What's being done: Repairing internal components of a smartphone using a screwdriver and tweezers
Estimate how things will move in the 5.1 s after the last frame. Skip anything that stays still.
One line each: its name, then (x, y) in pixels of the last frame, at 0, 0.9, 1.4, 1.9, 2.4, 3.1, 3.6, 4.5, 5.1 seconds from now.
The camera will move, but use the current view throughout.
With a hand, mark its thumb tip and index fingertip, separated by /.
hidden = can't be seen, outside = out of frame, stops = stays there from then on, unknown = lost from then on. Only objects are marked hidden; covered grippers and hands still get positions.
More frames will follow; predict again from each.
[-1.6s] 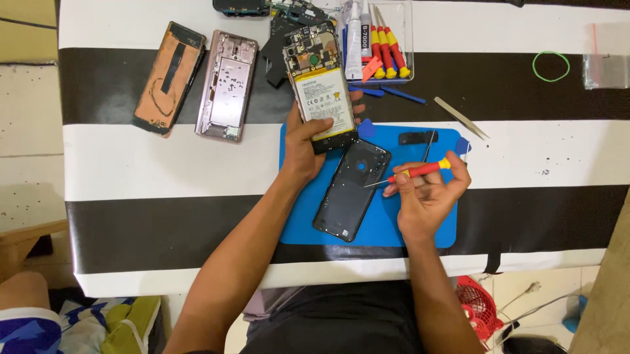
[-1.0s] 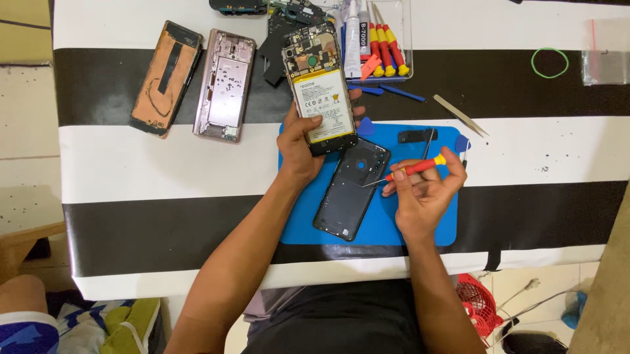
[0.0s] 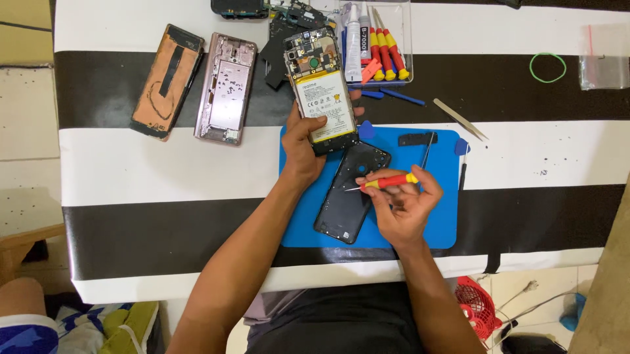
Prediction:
opened smartphone with exposed battery: (320, 92) (322, 93) (321, 93) (320, 92) (328, 90) (339, 91) stops
red and yellow screwdriver: (387, 182) (385, 181) (390, 175) (399, 169) (420, 154) (420, 152) (419, 151) (418, 150) (425, 154)
left hand: (327, 120)/(328, 85) (330, 120)/(327, 87) (328, 119)/(328, 86) (328, 124)/(326, 82) (357, 146)/(338, 81) (373, 156)/(357, 91) (376, 154)/(361, 94) (374, 149)/(362, 98) (374, 147)/(360, 97)
right hand: (372, 189)/(415, 164) (371, 187)/(416, 166) (376, 178)/(421, 159) (386, 171)/(436, 153) (416, 150)/(466, 146) (416, 149)/(464, 145) (415, 148)/(461, 143) (413, 147)/(461, 141) (421, 149)/(470, 146)

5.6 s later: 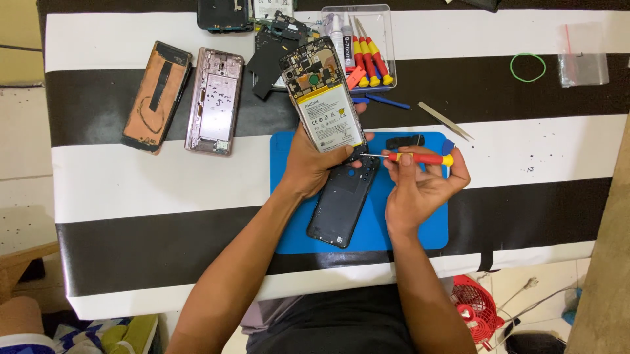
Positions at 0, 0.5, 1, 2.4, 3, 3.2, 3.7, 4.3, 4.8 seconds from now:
right hand: (408, 155)/(456, 150) (404, 158)/(462, 156) (398, 160)/(458, 159) (398, 155)/(455, 150) (400, 151)/(442, 141) (400, 152)/(446, 143) (404, 157)/(458, 152) (403, 161)/(460, 158) (400, 161)/(459, 158)

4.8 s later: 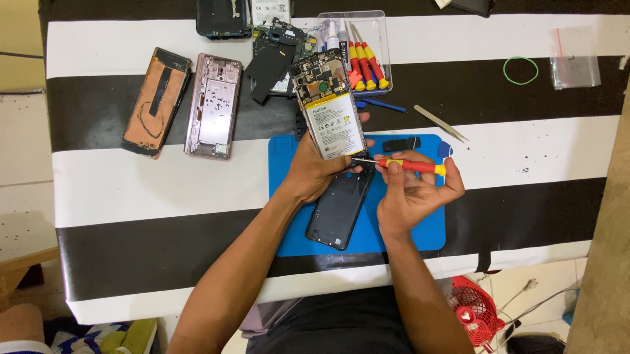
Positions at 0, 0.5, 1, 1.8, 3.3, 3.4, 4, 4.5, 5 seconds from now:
opened smartphone with exposed battery: (329, 109) (328, 109) (329, 110) (309, 102) stops
red and yellow screwdriver: (405, 165) (402, 166) (385, 175) (365, 152) (368, 151) (368, 149) (367, 152) (370, 150) (364, 157)
left hand: (354, 161)/(347, 111) (354, 160)/(346, 109) (353, 161)/(346, 112) (341, 148)/(329, 106) stops
right hand: (397, 163)/(454, 159) (394, 163)/(451, 161) (373, 173)/(430, 178) (358, 153)/(385, 143) (356, 156)/(387, 145) (359, 164)/(389, 147) (352, 156)/(384, 150) (362, 155)/(390, 144) (350, 152)/(367, 153)

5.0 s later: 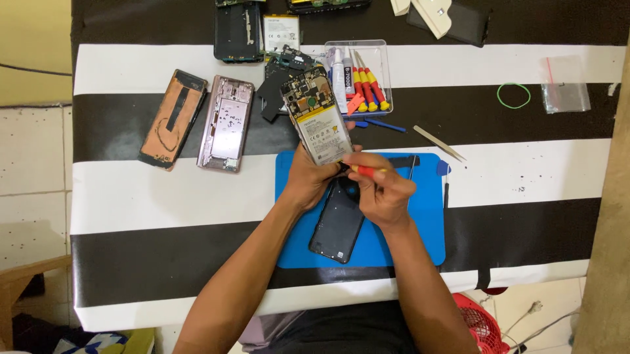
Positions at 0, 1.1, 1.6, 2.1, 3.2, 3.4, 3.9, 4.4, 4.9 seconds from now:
opened smartphone with exposed battery: (318, 119) (306, 118) (306, 119) (309, 120) (323, 125) (318, 124) (320, 131) (327, 147) (332, 149)
red and yellow screwdriver: (366, 172) (407, 185) (361, 208) (360, 207) (368, 203) (369, 203) (415, 200) (434, 211) (432, 209)
left hand: (346, 166)/(337, 124) (334, 153)/(318, 117) (331, 154)/(319, 119) (322, 143)/(319, 119) (322, 142)/(335, 117) (317, 139)/(327, 117) (315, 143)/(323, 111) (341, 141)/(341, 131) (347, 143)/(347, 132)
right hand: (353, 167)/(369, 168) (390, 184)/(449, 169) (348, 215)/(386, 187) (347, 215)/(383, 188) (353, 210)/(391, 182) (355, 210)/(392, 182) (401, 200)/(452, 179) (425, 207)/(464, 188) (422, 204)/(458, 185)

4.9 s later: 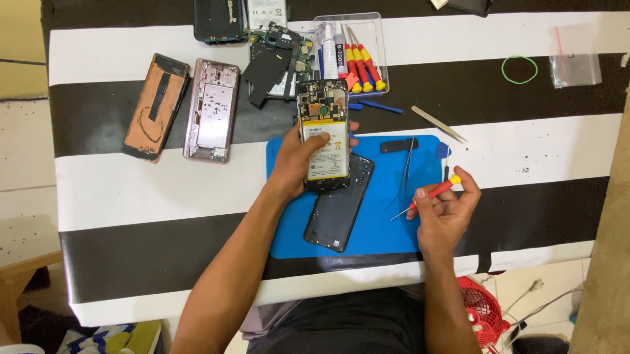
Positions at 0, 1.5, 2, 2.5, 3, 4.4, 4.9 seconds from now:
opened smartphone with exposed battery: (324, 136) (262, 122) (268, 126) (283, 132) (328, 167) (333, 169) (335, 169)
red and yellow screwdriver: (431, 195) (383, 218) stops
black plastic motherboard cover: hidden (313, 127) (321, 131) (371, 122) (366, 139) (349, 128) (347, 128)
left hand: (338, 129)/(339, 116) (220, 93)/(284, 95) (226, 92)/(293, 98) (253, 98)/(305, 103) (326, 138)/(349, 143) (326, 140)/(343, 151) (327, 140)/(343, 148)
right hand: (421, 190)/(459, 169) (312, 148)/(303, 112) (318, 155)/(315, 118) (376, 147)/(381, 102) (362, 160)/(375, 117) (351, 144)/(355, 104) (351, 149)/(355, 108)

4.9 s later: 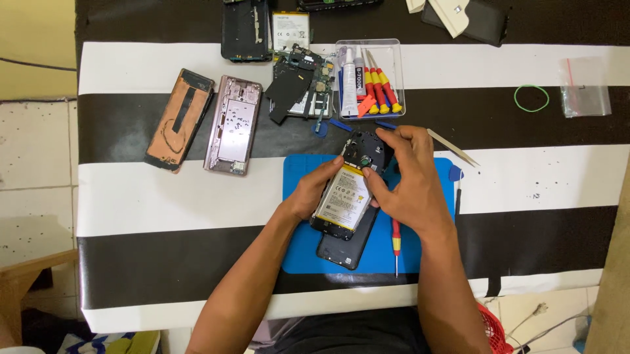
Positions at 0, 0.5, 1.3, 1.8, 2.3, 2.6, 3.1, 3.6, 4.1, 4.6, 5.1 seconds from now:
left hand: (343, 159)/(358, 166) (348, 167)/(364, 164) (346, 167)/(361, 165) (345, 167)/(358, 163) (342, 166)/(355, 164) (345, 167)/(358, 163) (348, 168)/(363, 168) (355, 175)/(366, 172) (361, 175)/(371, 166) (358, 170)/(372, 162) (350, 160)/(361, 157)
right hand: (370, 170)/(376, 132) (370, 170)/(374, 131) (371, 171)/(370, 130) (367, 172)/(371, 131) (370, 172)/(370, 135) (370, 172)/(372, 132) (369, 174)/(371, 136) (377, 154)/(384, 124) (385, 149)/(372, 135) stops

